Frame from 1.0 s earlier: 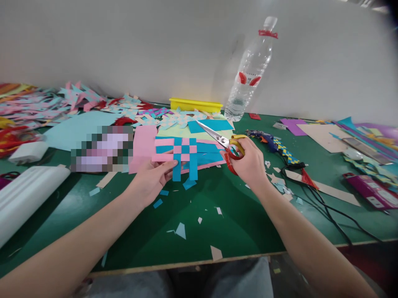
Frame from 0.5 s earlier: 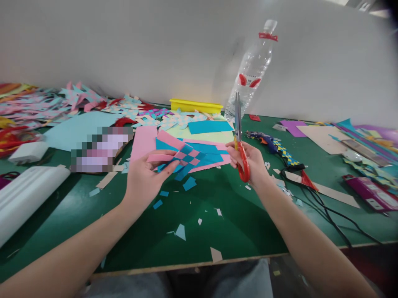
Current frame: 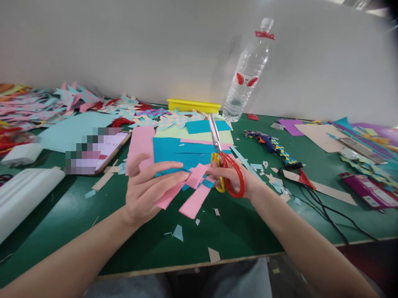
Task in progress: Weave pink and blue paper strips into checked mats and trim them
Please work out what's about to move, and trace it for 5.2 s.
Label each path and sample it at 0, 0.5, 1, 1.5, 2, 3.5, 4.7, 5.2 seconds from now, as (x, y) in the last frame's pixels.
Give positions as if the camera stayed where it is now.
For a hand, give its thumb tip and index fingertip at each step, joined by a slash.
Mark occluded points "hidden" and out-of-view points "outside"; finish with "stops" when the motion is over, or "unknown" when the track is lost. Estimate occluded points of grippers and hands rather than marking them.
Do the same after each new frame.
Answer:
scissors with red and yellow handles: (220, 154) (229, 146) (235, 150) (229, 151) (229, 152) (218, 154) (215, 160) (215, 160)
pink and blue woven paper mat: (192, 182) (197, 165) (197, 158) (191, 159) (188, 158) (183, 157) (189, 164) (188, 164)
right hand: (208, 169)/(214, 172) (211, 164)/(220, 165) (212, 160)/(220, 162) (207, 165)/(217, 164) (204, 166)/(215, 165) (222, 160)/(226, 147) (219, 162)/(221, 150) (218, 162)/(221, 152)

